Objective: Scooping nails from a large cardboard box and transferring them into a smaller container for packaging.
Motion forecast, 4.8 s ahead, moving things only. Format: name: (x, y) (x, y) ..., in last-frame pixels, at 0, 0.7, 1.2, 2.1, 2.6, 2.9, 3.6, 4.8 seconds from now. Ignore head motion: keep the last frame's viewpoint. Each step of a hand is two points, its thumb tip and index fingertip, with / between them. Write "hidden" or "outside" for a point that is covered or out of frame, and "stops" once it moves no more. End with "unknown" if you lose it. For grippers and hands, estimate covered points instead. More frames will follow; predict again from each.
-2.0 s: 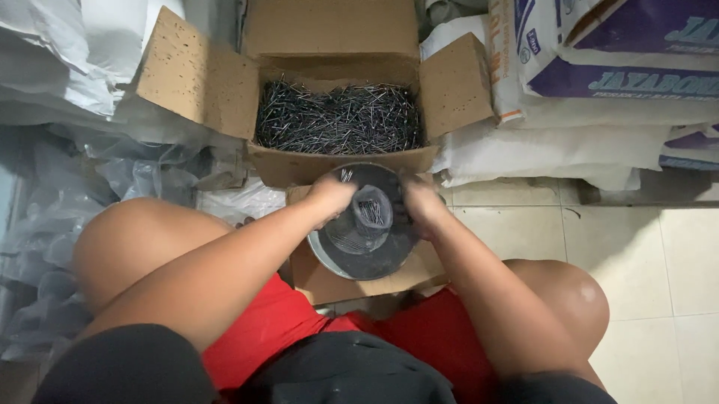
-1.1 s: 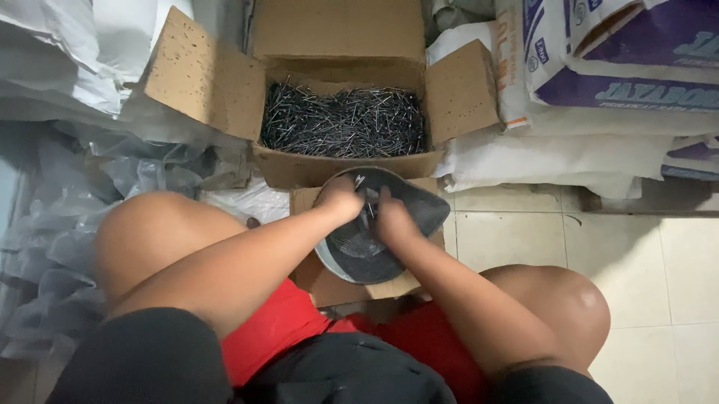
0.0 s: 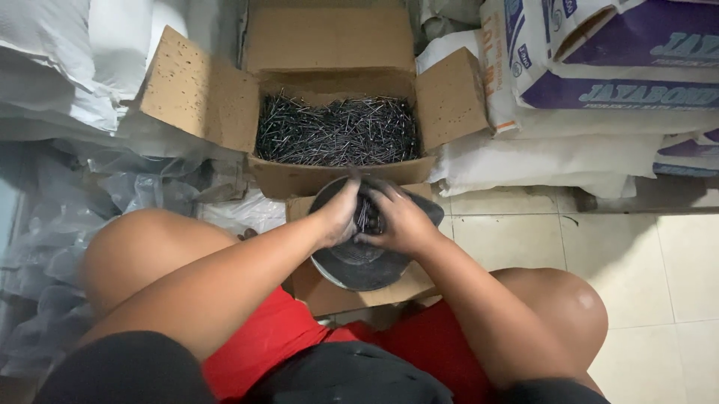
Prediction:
bunch of dark metal nails: (365, 211) (366, 208) (371, 197) (344, 192) (349, 194) (362, 185) (375, 192) (343, 191)
left hand: (354, 152)/(382, 191) (373, 190)/(383, 198) (377, 215)/(378, 211) (347, 213)/(341, 215) (353, 207)/(346, 206) (361, 198)/(367, 208) (385, 207)/(386, 206) (354, 206)/(342, 204)
right hand: (355, 239)/(365, 188) (366, 234)/(377, 183) (375, 198)/(384, 193) (374, 205)/(385, 184) (371, 226)/(376, 208) (387, 190)/(399, 195) (380, 192)/(386, 188) (372, 219)/(377, 202)

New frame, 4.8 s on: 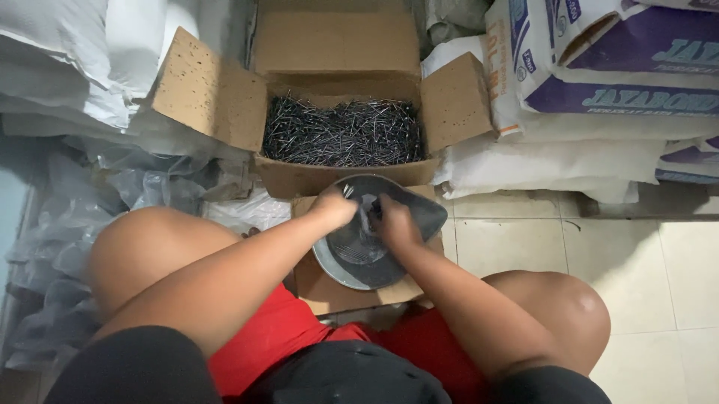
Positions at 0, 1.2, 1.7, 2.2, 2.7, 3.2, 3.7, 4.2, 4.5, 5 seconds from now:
bunch of dark metal nails: (347, 193) (377, 189) (345, 176) (355, 179) (370, 188) (371, 192) (349, 179) (369, 188) (375, 193) (375, 216)
left hand: (357, 208)/(346, 206) (384, 195)/(378, 198) (352, 183)/(346, 182) (361, 186)/(354, 191) (372, 199)/(369, 200) (375, 197)/(373, 203) (357, 186)/(346, 192) (370, 199)/(364, 198) (376, 209)/(371, 206) (356, 183)/(349, 185)
right hand: (376, 221)/(381, 204) (386, 192)/(392, 190) (387, 193)/(400, 184) (373, 230)/(380, 217) (391, 189)/(395, 197) (384, 186)/(391, 184) (373, 213)/(380, 205) (382, 191)/(388, 191) (378, 194)/(382, 188) (376, 208)/(387, 191)

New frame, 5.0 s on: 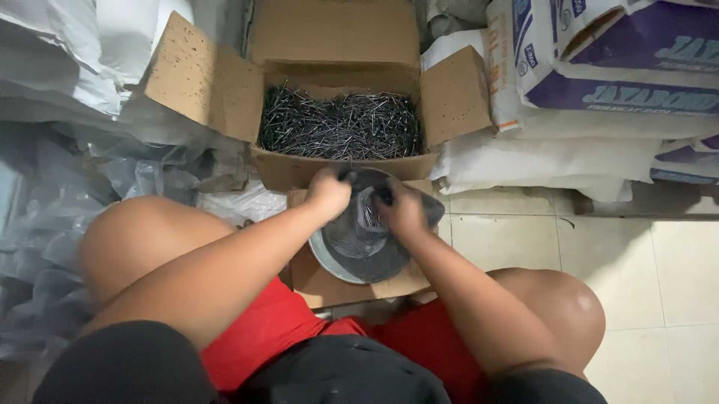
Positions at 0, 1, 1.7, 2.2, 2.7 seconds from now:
left hand: (355, 176)/(347, 177) (352, 192)/(345, 179) (352, 213)/(344, 210) (365, 200)/(350, 198) (358, 283)/(368, 270)
right hand: (375, 201)/(385, 184) (387, 186)/(396, 182) (385, 215)/(389, 210) (392, 199)/(398, 186) (438, 224)/(368, 207)

